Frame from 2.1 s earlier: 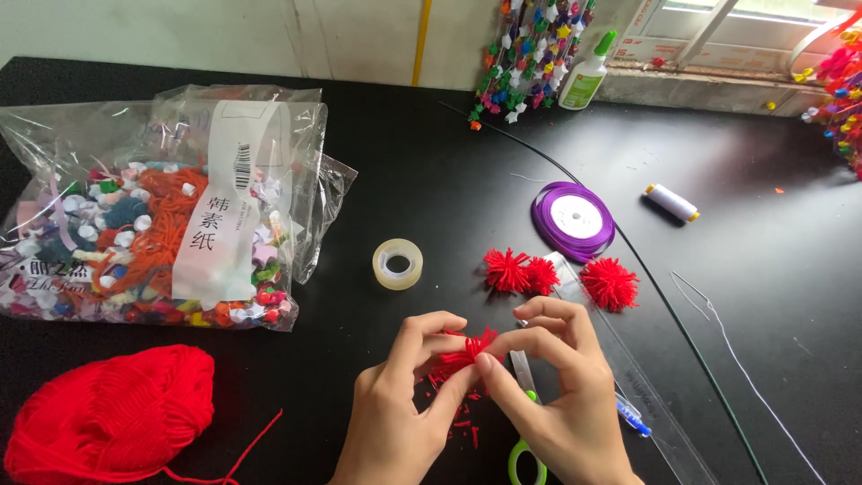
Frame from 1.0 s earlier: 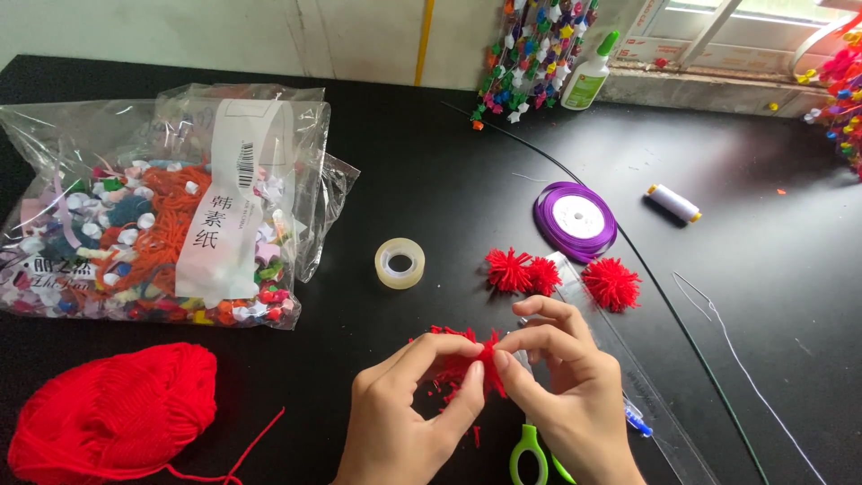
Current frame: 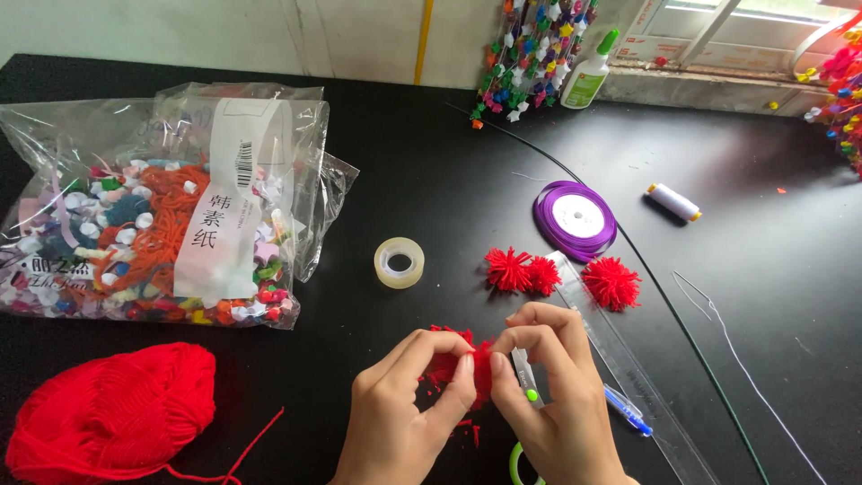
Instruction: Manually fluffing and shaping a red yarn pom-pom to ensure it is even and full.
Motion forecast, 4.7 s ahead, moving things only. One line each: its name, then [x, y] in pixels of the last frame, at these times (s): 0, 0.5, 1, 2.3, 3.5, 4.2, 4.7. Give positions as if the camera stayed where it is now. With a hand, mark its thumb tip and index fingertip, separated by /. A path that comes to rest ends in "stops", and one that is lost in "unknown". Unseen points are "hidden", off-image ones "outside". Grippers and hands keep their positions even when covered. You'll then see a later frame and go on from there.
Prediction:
left hand: [467, 358]/[467, 361] [477, 366]/[450, 316] [471, 372]/[454, 325] [467, 353]/[467, 359] [477, 361]/[473, 362] [470, 356]/[472, 355] [471, 359]/[465, 368]
right hand: [497, 360]/[497, 360] [509, 339]/[500, 347] [488, 357]/[488, 350] [486, 361]/[485, 356] [493, 358]/[493, 359] [485, 359]/[488, 353] [492, 366]/[492, 363]

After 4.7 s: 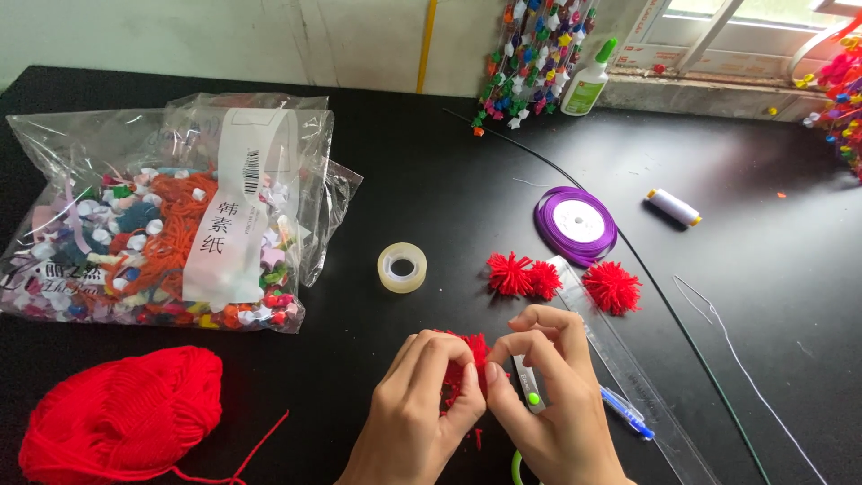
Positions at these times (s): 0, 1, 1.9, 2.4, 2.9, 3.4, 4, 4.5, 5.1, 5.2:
left hand: [472, 361]/[466, 370] [479, 366]/[470, 343] [474, 363]/[462, 342] [468, 362]/[464, 352] [476, 366]/[465, 359] [481, 363]/[481, 363] [474, 358]/[472, 357] [470, 356]/[467, 356] [477, 358]/[460, 328] [483, 374]/[458, 322]
right hand: [493, 368]/[493, 365] [498, 366]/[498, 363] [484, 361]/[488, 350] [489, 358]/[488, 352] [492, 362]/[499, 359] [493, 363]/[492, 357] [489, 361]/[492, 358] [498, 361]/[496, 362] [501, 357]/[495, 361] [504, 355]/[496, 359]

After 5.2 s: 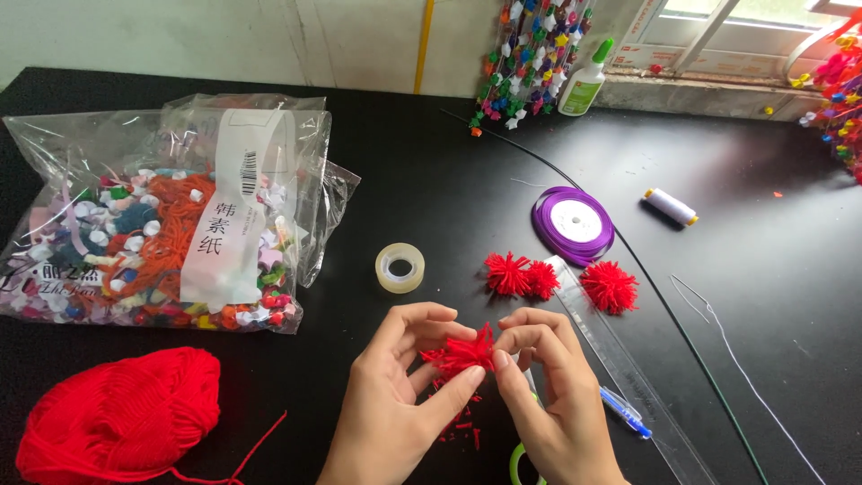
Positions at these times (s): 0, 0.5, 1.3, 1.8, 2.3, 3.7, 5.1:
red yarn pom-pom: [465, 356] [464, 359] [465, 363] [466, 363] [473, 362] [472, 372] [471, 359]
left hand: [480, 374]/[455, 322] [469, 367]/[453, 323] [474, 372]/[460, 332] [473, 370]/[461, 333] [484, 371]/[471, 342] [464, 354]/[468, 357] [475, 374]/[468, 364]
right hand: [501, 355]/[493, 360] [496, 372]/[488, 364] [488, 360]/[492, 354] [487, 364]/[487, 360] [493, 363]/[499, 361] [499, 370]/[497, 371] [489, 362]/[490, 354]

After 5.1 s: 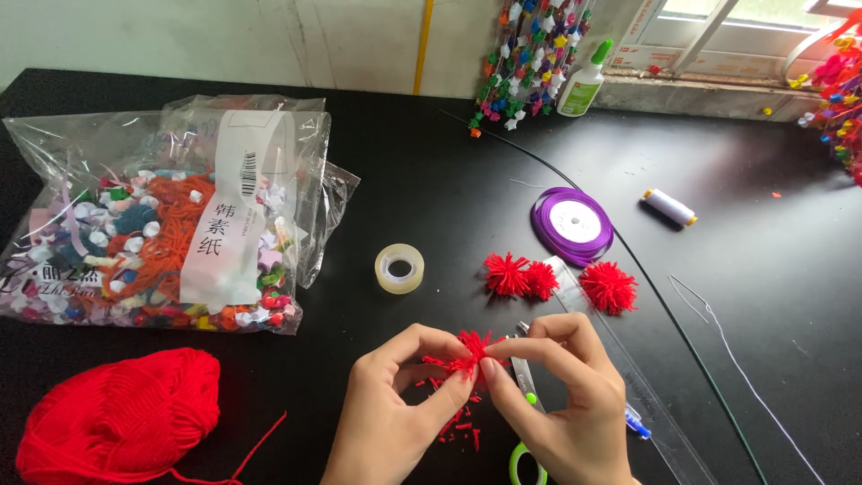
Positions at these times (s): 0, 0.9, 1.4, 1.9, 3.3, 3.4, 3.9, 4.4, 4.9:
red yarn pom-pom: [470, 360] [479, 370] stops
left hand: [474, 374]/[467, 365] [480, 368]/[483, 360] [465, 366]/[478, 364] [475, 361]/[479, 353] [473, 363]/[473, 370] [473, 361]/[473, 368] [479, 370]/[481, 350] [473, 366]/[472, 332] [475, 366]/[472, 334]
right hand: [488, 362]/[489, 354] [495, 364]/[495, 364] [493, 364]/[492, 364] [490, 363]/[490, 363] [493, 365]/[491, 363] [493, 368]/[493, 371] [499, 361]/[498, 362] [525, 358]/[503, 358] [490, 365]/[491, 361]

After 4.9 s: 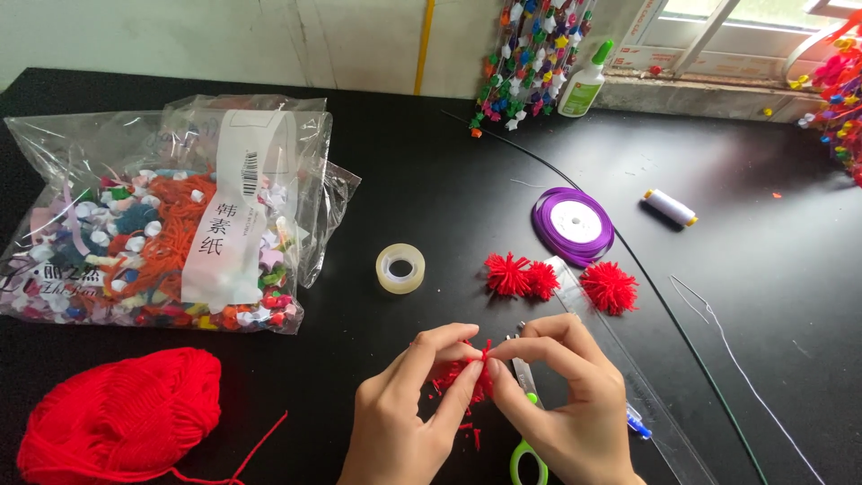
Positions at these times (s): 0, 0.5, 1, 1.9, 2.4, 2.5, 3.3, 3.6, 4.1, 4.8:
left hand: [476, 365]/[473, 333] [475, 363]/[475, 335] [478, 364]/[474, 357] [477, 364]/[473, 365] [456, 348]/[454, 349] [492, 373]/[457, 333] [484, 369]/[478, 353] [485, 367]/[485, 366] [489, 373]/[486, 371] [488, 367]/[487, 360]
right hand: [491, 364]/[492, 360] [490, 365]/[497, 361] [498, 358]/[496, 362] [494, 362]/[498, 371] [509, 352]/[508, 355] [511, 349]/[510, 354] [511, 356]/[511, 365] [502, 358]/[501, 359] [499, 367]/[504, 372] [495, 359]/[494, 366]

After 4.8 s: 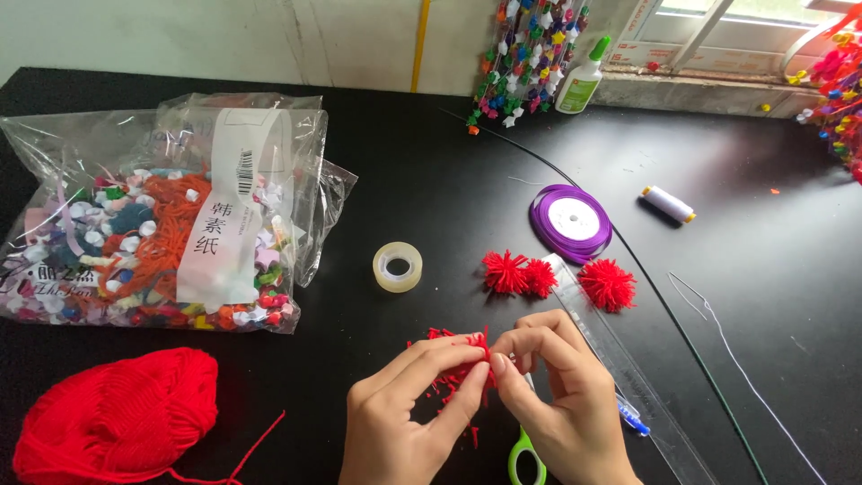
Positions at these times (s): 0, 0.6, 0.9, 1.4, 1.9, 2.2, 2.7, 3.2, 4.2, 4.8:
left hand: [485, 366]/[484, 359] [472, 362]/[470, 357] [467, 357]/[464, 362] [471, 357]/[472, 353] [466, 357]/[466, 361] [456, 353]/[462, 351] [480, 365]/[474, 364] [466, 355]/[466, 359] [466, 360]/[467, 325] [466, 361]/[478, 367]

